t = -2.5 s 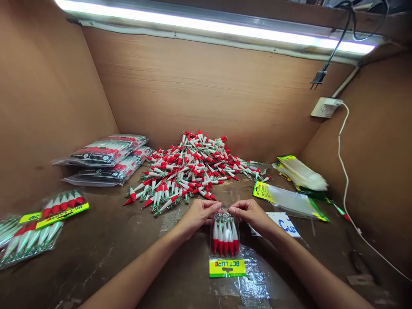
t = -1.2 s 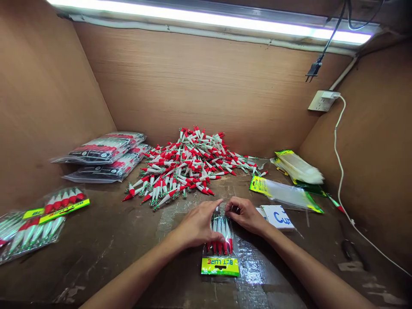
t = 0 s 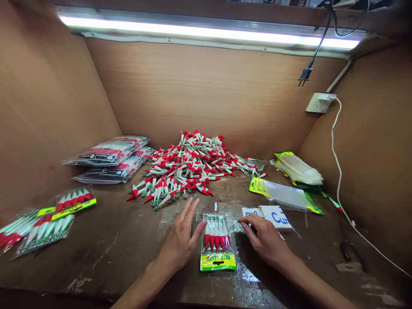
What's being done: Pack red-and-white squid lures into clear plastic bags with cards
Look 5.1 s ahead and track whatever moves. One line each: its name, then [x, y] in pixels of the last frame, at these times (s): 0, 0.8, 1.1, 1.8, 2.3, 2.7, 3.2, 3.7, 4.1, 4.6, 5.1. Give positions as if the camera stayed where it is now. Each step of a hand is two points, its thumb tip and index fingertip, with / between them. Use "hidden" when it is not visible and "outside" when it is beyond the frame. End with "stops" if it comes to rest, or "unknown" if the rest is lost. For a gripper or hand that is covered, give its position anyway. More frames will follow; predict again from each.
filled bag of squid lures: [217, 242] [203, 226] [149, 216] [76, 202] stops
white card sleeve with blue lettering: [267, 217] [267, 217] [267, 217] [262, 213] [197, 199] [197, 209] [203, 212] [211, 218] [214, 217] [214, 221] [202, 222]
red-and-white squid lure: hidden hidden hidden hidden hidden hidden [191, 165] [236, 191] [235, 194] [237, 198] [238, 198]
red-and-white squid lure: hidden hidden hidden hidden hidden hidden hidden [219, 197] [226, 206] stops
left hand: [204, 222]/[200, 202] [194, 206]/[197, 204] unknown
right hand: [243, 224]/[237, 226] [229, 216]/[226, 213] [236, 213]/[233, 201] [273, 231]/[263, 199] [207, 211]/[204, 191] [192, 166]/[191, 164] [197, 164]/[197, 165] [248, 193]/[248, 195] [249, 201]/[248, 201] [256, 207]/[254, 206] [256, 207]/[254, 206]

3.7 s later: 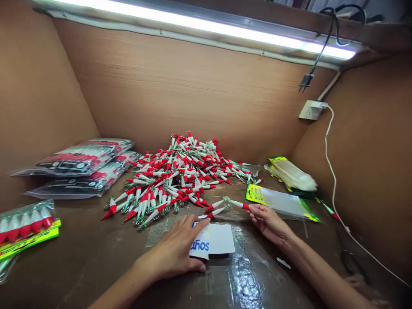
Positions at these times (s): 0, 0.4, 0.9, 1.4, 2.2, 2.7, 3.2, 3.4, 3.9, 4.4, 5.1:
white card sleeve with blue lettering: [210, 241] [215, 240] [215, 246] [202, 250] [208, 263] [215, 261] [214, 263] [212, 268] [220, 267] [217, 252] [220, 244]
red-and-white squid lure: [237, 204] [237, 209] [241, 215] [242, 216] [234, 237] [225, 268] [223, 275] [222, 261] stops
red-and-white squid lure: [218, 211] [226, 223] [226, 223] [226, 223] [226, 223] [226, 223] [226, 223] [221, 225] [235, 208] [239, 209] [246, 203]
left hand: [202, 272]/[211, 220] [201, 267]/[216, 220] [198, 277]/[214, 226] [199, 254]/[194, 253] [190, 298]/[208, 228] [205, 298]/[220, 231] [206, 301]/[211, 221] [205, 260]/[204, 210] outside/[224, 257] [216, 282]/[222, 277] [202, 263]/[219, 225]
right hand: [250, 207]/[249, 208] [252, 217]/[251, 217] [261, 224]/[260, 224] [261, 225]/[261, 225] [248, 237]/[251, 238] [226, 271]/[224, 271] [229, 271]/[224, 265] [222, 236]/[214, 226] [249, 206]/[247, 203] [252, 212]/[253, 208] [261, 210]/[261, 207]

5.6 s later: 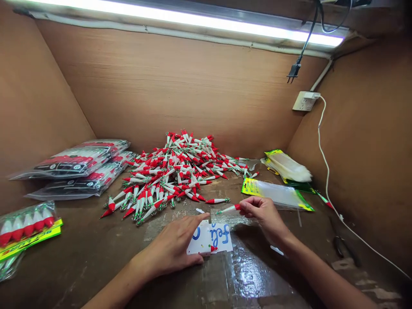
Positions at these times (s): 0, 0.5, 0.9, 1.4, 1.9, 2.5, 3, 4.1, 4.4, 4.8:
red-and-white squid lure: [230, 209] [227, 218] [226, 226] [215, 238] [215, 248] stops
red-and-white squid lure: [218, 201] [218, 201] [218, 201] [218, 201] [218, 201] [215, 200] [228, 202] [227, 216] [227, 215] [225, 213]
left hand: [199, 262]/[208, 217] [199, 264]/[207, 215] [195, 264]/[205, 215] [195, 264]/[207, 218] [196, 265]/[207, 218] [192, 269]/[205, 217] [190, 267]/[203, 216] [192, 265]/[205, 216] stops
right hand: [242, 202]/[240, 206] [237, 208]/[236, 214] [231, 219]/[231, 222] [219, 239]/[215, 239] [216, 245]/[213, 245] [216, 200]/[209, 189] [238, 206]/[236, 200] [238, 208]/[235, 216] [238, 207]/[234, 214] [238, 206]/[232, 213]

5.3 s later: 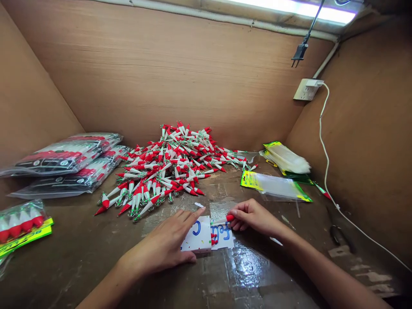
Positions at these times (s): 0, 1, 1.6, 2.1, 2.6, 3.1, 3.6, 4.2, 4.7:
red-and-white squid lure: [223, 221] [215, 228] [213, 232] stops
red-and-white squid lure: hidden hidden hidden [224, 168] [228, 185] [219, 199] [219, 203] stops
red-and-white squid lure: hidden hidden hidden hidden [219, 188] [220, 202] stops
left hand: [193, 257]/[204, 209] [195, 258]/[205, 210] [192, 262]/[202, 211] [190, 265]/[202, 212] [190, 258]/[203, 209] stops
right hand: [230, 211]/[228, 218] [221, 230]/[218, 229] [223, 190]/[221, 189] [227, 171]/[228, 175] [234, 190]/[230, 192] [231, 199]/[229, 197] [235, 207]/[233, 207] stops

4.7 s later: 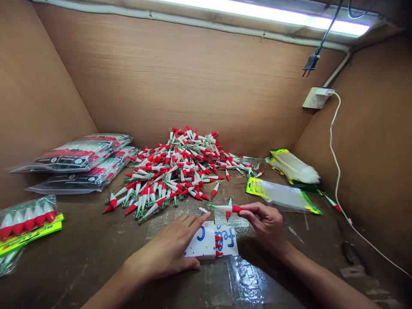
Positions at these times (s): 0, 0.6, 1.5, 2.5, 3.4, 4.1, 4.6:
red-and-white squid lure: [227, 209] [228, 210] [224, 226] [218, 233] stops
red-and-white squid lure: [229, 209] [229, 209] [229, 209] [230, 208] [229, 204] [226, 206] [231, 200]
right hand: [241, 212]/[240, 212] [242, 214]/[243, 213] [237, 228]/[237, 229] [228, 211]/[234, 210] [241, 207]/[240, 207] [242, 211]/[240, 211] [242, 205]/[239, 200]

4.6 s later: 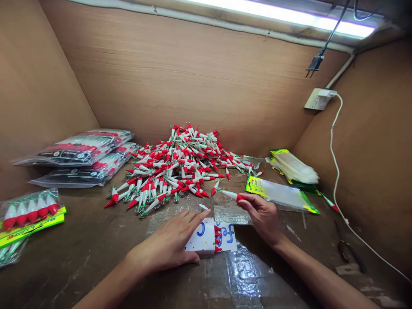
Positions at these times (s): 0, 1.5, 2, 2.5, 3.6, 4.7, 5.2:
white card sleeve with blue lettering: [210, 237] [211, 237] [212, 234] [215, 235] [222, 212] [218, 235] [217, 238]
red-and-white squid lure: [232, 196] [222, 223] [218, 222] [220, 222] hidden hidden hidden
left hand: [198, 261]/[210, 212] [198, 260]/[215, 224] [206, 258]/[217, 219] [206, 257]/[218, 216] [220, 232]/[209, 193] [213, 223]/[203, 201] [203, 214]/[197, 191]
right hand: [242, 203]/[239, 197] [233, 225]/[231, 224] [222, 225]/[221, 223] [222, 222]/[221, 222] [227, 217]/[221, 206] [250, 199]/[249, 189] [267, 193]/[269, 198]

